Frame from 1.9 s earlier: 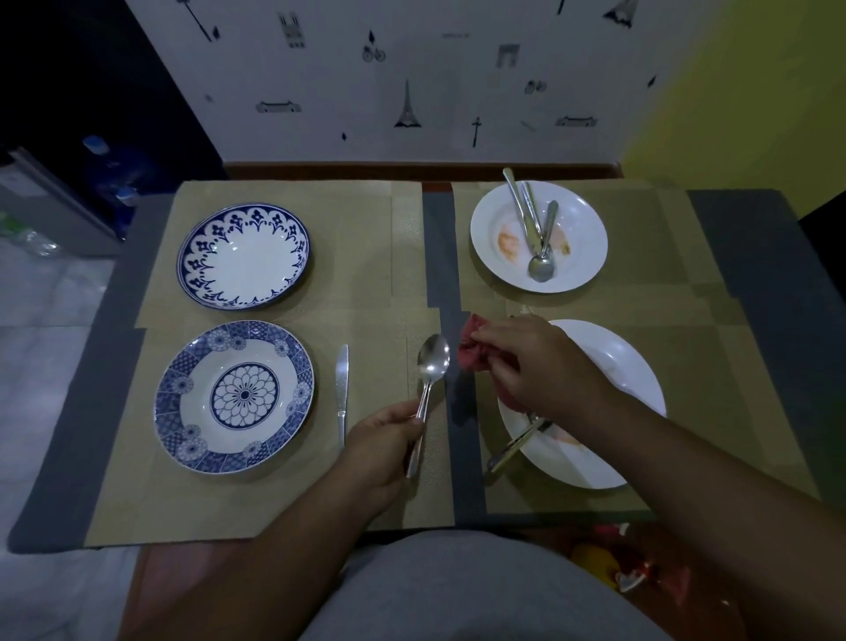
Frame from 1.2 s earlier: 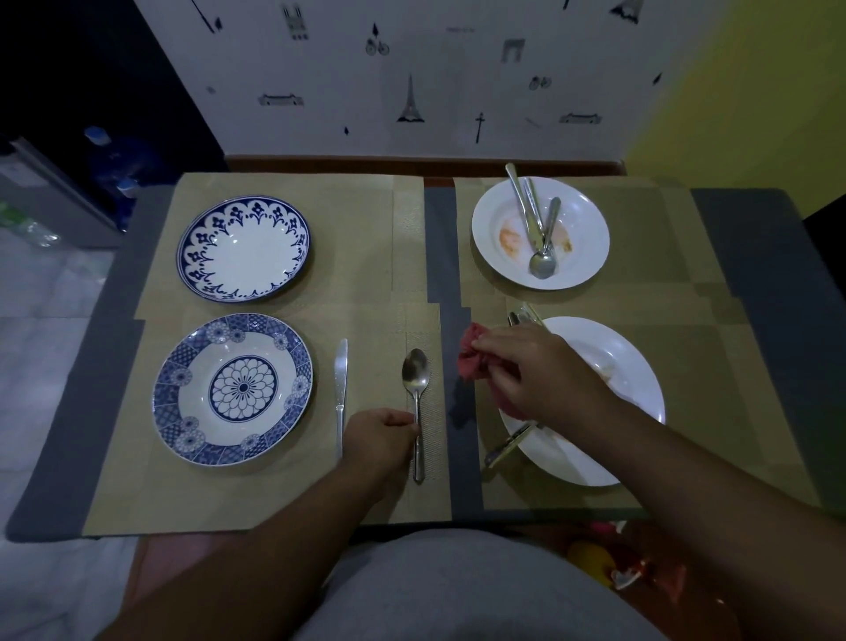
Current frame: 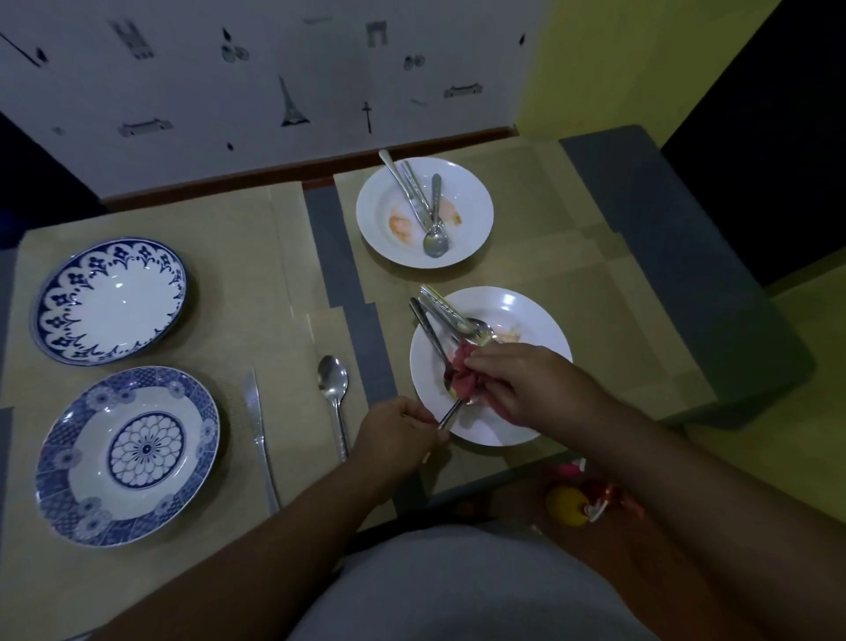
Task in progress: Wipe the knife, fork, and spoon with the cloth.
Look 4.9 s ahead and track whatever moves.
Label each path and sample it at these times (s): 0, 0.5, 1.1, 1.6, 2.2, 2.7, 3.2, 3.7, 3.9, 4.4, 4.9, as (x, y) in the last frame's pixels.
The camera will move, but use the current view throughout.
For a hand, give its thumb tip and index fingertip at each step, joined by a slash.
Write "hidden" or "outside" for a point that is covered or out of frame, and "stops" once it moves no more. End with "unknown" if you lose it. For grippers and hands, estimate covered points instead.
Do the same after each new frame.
red cloth: (464, 373) (404, 381) (378, 343) (356, 321) (341, 370) (363, 359) (332, 339) (327, 374) (328, 376) (363, 365) (496, 351)
metal fork: (453, 411) (399, 427) (360, 406) (336, 391) (340, 408) (339, 405) (323, 396) (296, 431) (301, 436) (294, 409) (294, 409)
left hand: (445, 436)/(437, 426) (409, 434)/(414, 423) (366, 438)/(374, 422) (345, 422)/(349, 409) (347, 417)/(359, 407) (340, 425)/(350, 419) (323, 411)/(344, 411) (301, 442)/(301, 430) (308, 446)/(309, 443) (311, 424)/(306, 419) (412, 336)/(407, 330)
right hand: (484, 384)/(463, 373) (433, 399)/(406, 382) (392, 351)/(378, 341) (378, 336)/(357, 318) (374, 396)/(343, 378) (364, 349)/(349, 335) (350, 348)/(330, 338) (349, 381)/(327, 374) (350, 383)/(323, 377) (386, 369)/(358, 360) (512, 351)/(481, 346)

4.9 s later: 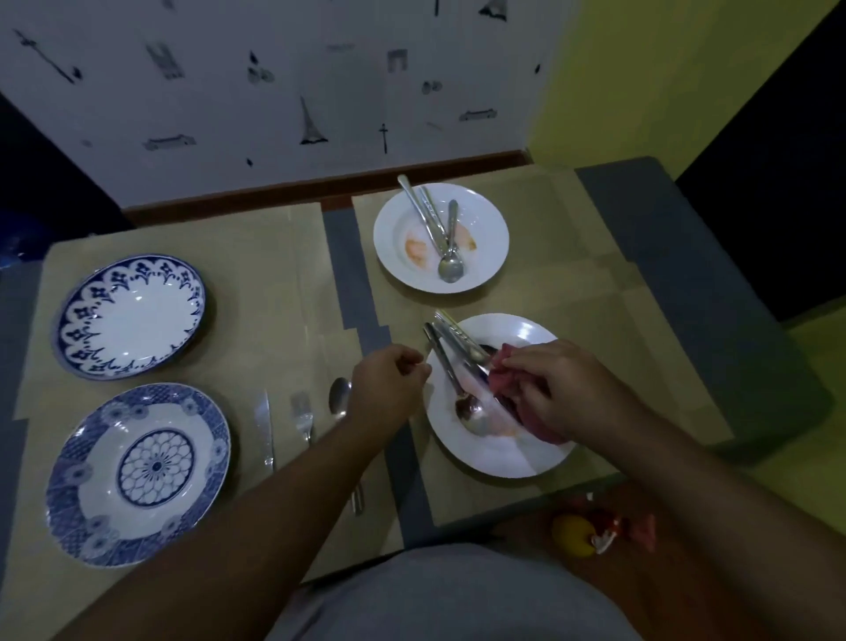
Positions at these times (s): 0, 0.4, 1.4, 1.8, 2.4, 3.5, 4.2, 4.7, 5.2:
red cloth: (510, 382) (521, 387) (477, 395) (442, 381) (447, 369) (428, 363) (434, 367) (419, 393) (461, 380)
metal spoon: (451, 373) (454, 380) (428, 421) (432, 428) (438, 422) (424, 417) (411, 401) (409, 409) (422, 405)
left hand: (425, 363)/(420, 355) (440, 339)/(419, 331) (403, 437)/(409, 427) (425, 473)/(451, 445) (429, 460)/(442, 434) (417, 452)/(431, 429) (397, 416)/(412, 429) (399, 414)/(421, 412) (403, 422)/(430, 428)
right hand: (526, 383)/(496, 377) (537, 386)/(507, 379) (477, 389)/(453, 369) (460, 413)/(435, 395) (461, 398)/(442, 376) (471, 382)/(431, 367) (447, 379)/(423, 353) (437, 401)/(406, 380) (454, 376)/(431, 365)

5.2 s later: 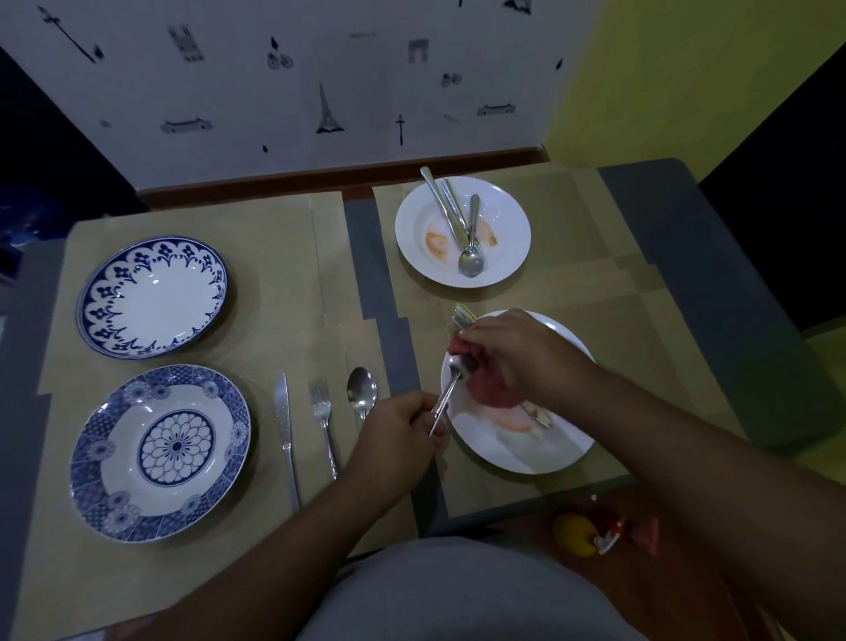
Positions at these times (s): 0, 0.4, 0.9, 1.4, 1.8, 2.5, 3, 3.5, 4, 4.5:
red cloth: (484, 374) (513, 367) (506, 394) (519, 360) (513, 359) (472, 365) (416, 345) (399, 330) (431, 337) (541, 388)
metal spoon: (444, 398) (458, 384) (472, 393) (479, 401) (450, 421) (400, 380) (319, 309) (322, 280) (317, 270) (321, 277)
left hand: (425, 413)/(452, 421) (453, 400)/(468, 404) (472, 403)/(487, 405) (487, 414)/(493, 414) (451, 377)/(476, 384) (404, 364)/(410, 365) (317, 295)/(321, 293) (322, 268)/(317, 264) (318, 264)/(311, 257) (444, 324)/(439, 320)
right hand: (476, 370)/(454, 359) (508, 375)/(487, 357) (512, 400)/(485, 369) (521, 370)/(506, 325) (528, 353)/(505, 325) (474, 358)/(459, 338) (411, 331)/(399, 321) (399, 312)/(386, 303) (436, 312)/(419, 297) (557, 365)/(530, 341)

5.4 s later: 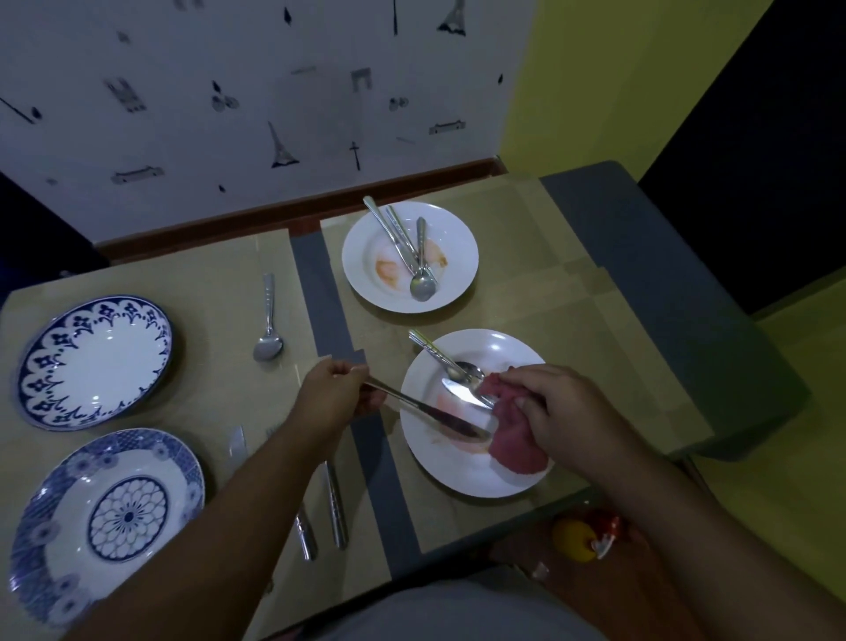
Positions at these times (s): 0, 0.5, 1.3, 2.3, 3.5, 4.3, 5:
red cloth: (513, 427) (476, 425) (445, 402) (453, 412) (447, 422) (486, 378) (462, 414)
metal table knife: (420, 407) (397, 431) (441, 442) (425, 427) (418, 437) (433, 426) (403, 445)
left hand: (362, 370)/(366, 373) (384, 468)/(400, 441) (428, 498)/(449, 469) (426, 450)/(439, 446) (423, 444)/(440, 448) (431, 442)/(442, 443) (421, 407)/(412, 406)
right hand: (525, 396)/(494, 376) (484, 393)/(448, 382) (465, 428)/(437, 413) (457, 431)/(432, 405) (450, 428)/(428, 410) (499, 349)/(474, 334) (472, 391)/(440, 380)

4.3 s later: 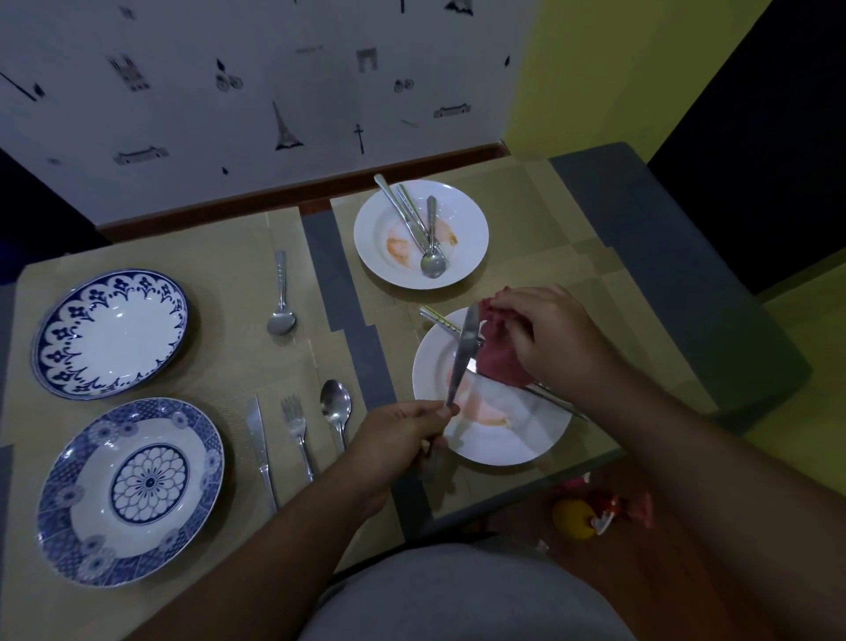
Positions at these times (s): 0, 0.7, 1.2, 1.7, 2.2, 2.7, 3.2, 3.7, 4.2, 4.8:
red cloth: (500, 348) (477, 381) (431, 388) (398, 390) (398, 398) (390, 403) (384, 406) (384, 403) (480, 404) (566, 425)
metal table knife: (456, 383) (427, 405) (358, 388) (261, 366) (253, 339) (245, 345) (228, 321) (211, 306) stops
left hand: (446, 409)/(457, 410) (436, 376)/(426, 376) (345, 360)/(348, 359) (253, 344)/(251, 334) (237, 333)/(238, 327) (274, 372)/(263, 347) (265, 348)/(242, 322) (251, 335)/(227, 306) (397, 376)/(380, 327) (487, 385)/(485, 359)
right hand: (513, 320)/(488, 306) (487, 360)/(456, 349) (434, 366)/(407, 354) (405, 376)/(373, 358) (411, 388)/(376, 364) (403, 397)/(368, 369) (399, 398)/(361, 369) (397, 395)/(362, 365) (494, 386)/(456, 364) (582, 402)/(564, 380)

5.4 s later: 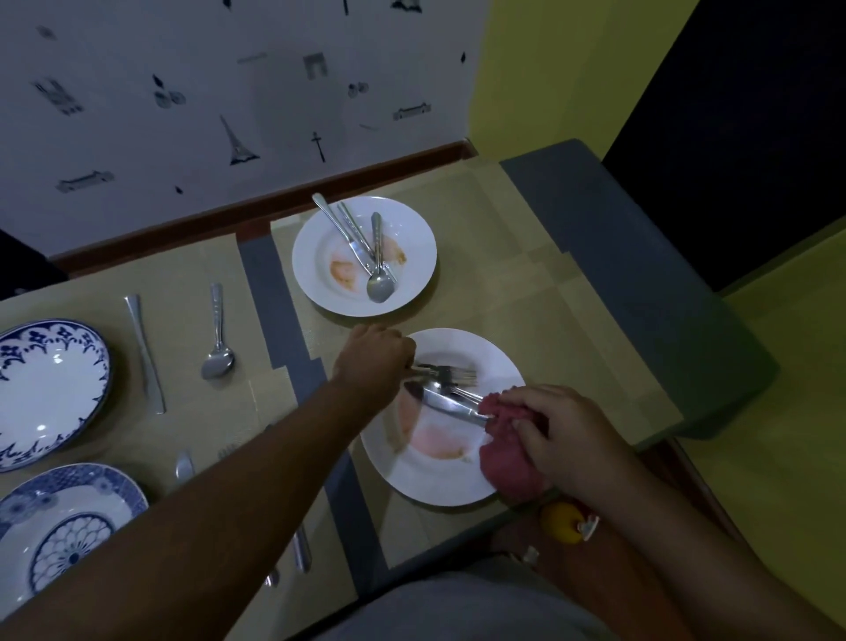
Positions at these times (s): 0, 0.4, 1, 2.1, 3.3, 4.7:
red cloth: (508, 449) (459, 439) (394, 464) (372, 458) (364, 409) (370, 412)
metal fork: (423, 370) (388, 403) (366, 468) (364, 461) (352, 464) (348, 476)
left hand: (403, 366)/(408, 359) (390, 407)/(396, 396) (367, 472)/(380, 457) (367, 453)/(377, 444) (351, 447)/(366, 434) (347, 459)/(361, 447)
right hand: (523, 422)/(489, 402) (469, 407)/(436, 391) (382, 446)/(364, 435) (372, 452)/(350, 439) (385, 453)/(346, 404) (384, 416)/(350, 391)

